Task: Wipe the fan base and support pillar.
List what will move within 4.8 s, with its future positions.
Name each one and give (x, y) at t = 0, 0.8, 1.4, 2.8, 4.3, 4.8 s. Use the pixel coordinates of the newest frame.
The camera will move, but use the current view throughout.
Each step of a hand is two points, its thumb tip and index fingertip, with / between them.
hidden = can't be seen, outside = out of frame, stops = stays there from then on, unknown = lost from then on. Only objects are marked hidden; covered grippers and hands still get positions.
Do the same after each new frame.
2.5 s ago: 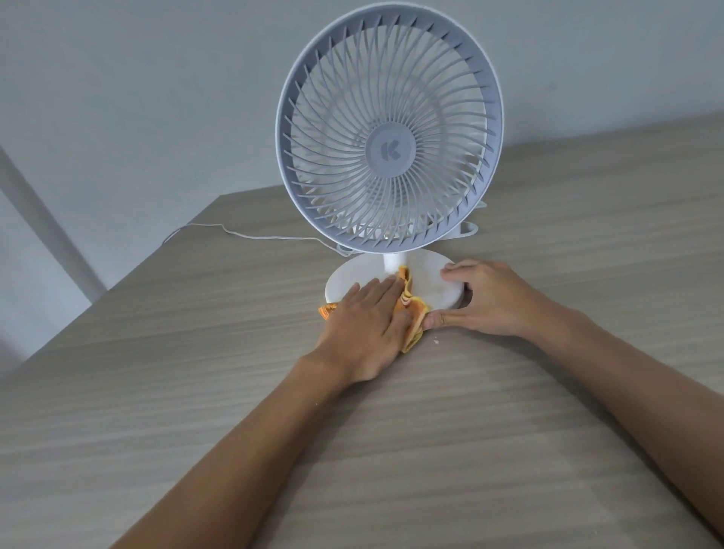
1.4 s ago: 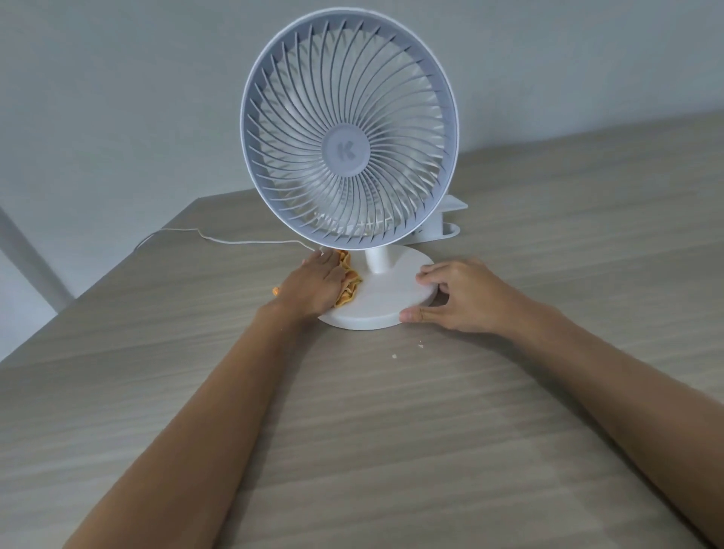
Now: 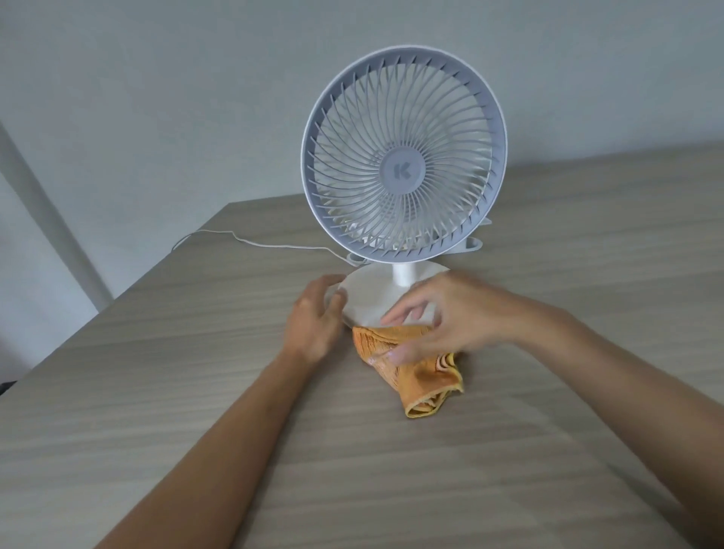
orange cleaning cloth: (414, 369) (466, 295) (416, 314) (463, 270) (404, 330) (347, 263)
left hand: (343, 288)/(347, 280) (382, 329)/(354, 266) (383, 332)/(347, 272) (382, 336)/(326, 263) (394, 332)/(379, 315) (338, 267)/(327, 269)
right hand: (388, 361)/(381, 327) (450, 262)/(453, 261) (412, 337)/(386, 312) (476, 255)/(460, 269) (408, 285)/(396, 288) (438, 289)/(430, 296)

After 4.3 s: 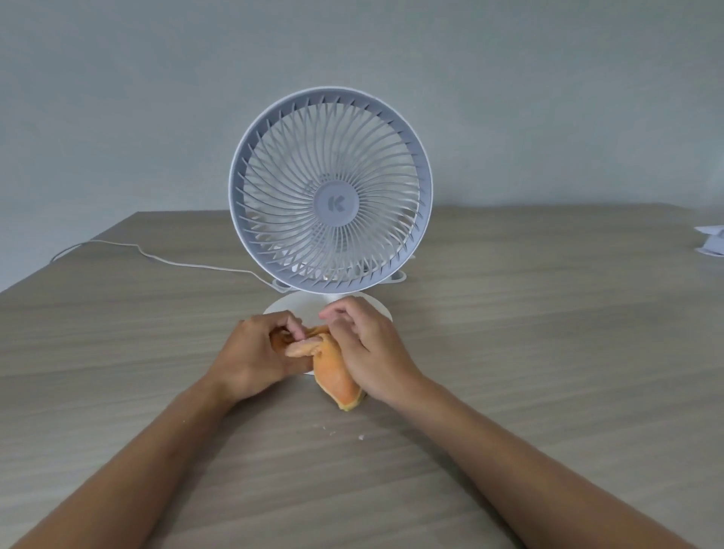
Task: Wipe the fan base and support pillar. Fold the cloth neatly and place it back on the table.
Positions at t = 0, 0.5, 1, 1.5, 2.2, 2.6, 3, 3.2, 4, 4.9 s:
orange cleaning cloth: (328, 362) (271, 290) (321, 308) (320, 325) (365, 351) (408, 369) (377, 374) (365, 380) (95, 458) (165, 452)
left hand: (318, 365)/(303, 347) (261, 293)/(248, 295) (314, 290)/(310, 299) (312, 323)/(307, 325) (367, 349)/(349, 311) (290, 372)/(284, 342) (289, 364)/(285, 338) (286, 359)/(282, 335) outside/(70, 359) (127, 430)/(123, 418)
right hand: (334, 316)/(322, 319) (364, 320)/(355, 326) (367, 319)/(352, 320) (362, 332)/(351, 320) (379, 337)/(376, 318) (395, 372)/(398, 367) (374, 386)/(369, 368) (361, 392)/(357, 374) (69, 523)/(78, 502) (178, 390)/(200, 371)

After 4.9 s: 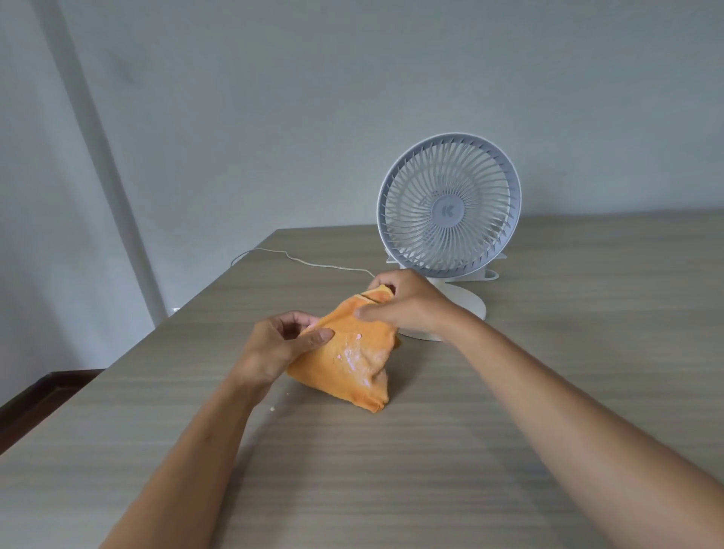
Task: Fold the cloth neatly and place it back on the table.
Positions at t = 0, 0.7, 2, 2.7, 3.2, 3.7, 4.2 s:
orange cleaning cloth: (348, 351) (359, 339) (326, 286) (298, 283) (335, 440) (337, 408) (343, 399)
left hand: (332, 334)/(325, 332) (337, 294)/(330, 292) (280, 196)/(268, 223) (268, 232)/(236, 239) (253, 537)/(233, 519) (285, 365)/(287, 373) (295, 362)/(289, 353)
right hand: (356, 317)/(367, 308) (354, 300)/(351, 278) (380, 186)/(379, 176) (376, 254)/(375, 250) (458, 492)/(463, 484) (428, 386)/(439, 381) (410, 366)/(420, 349)

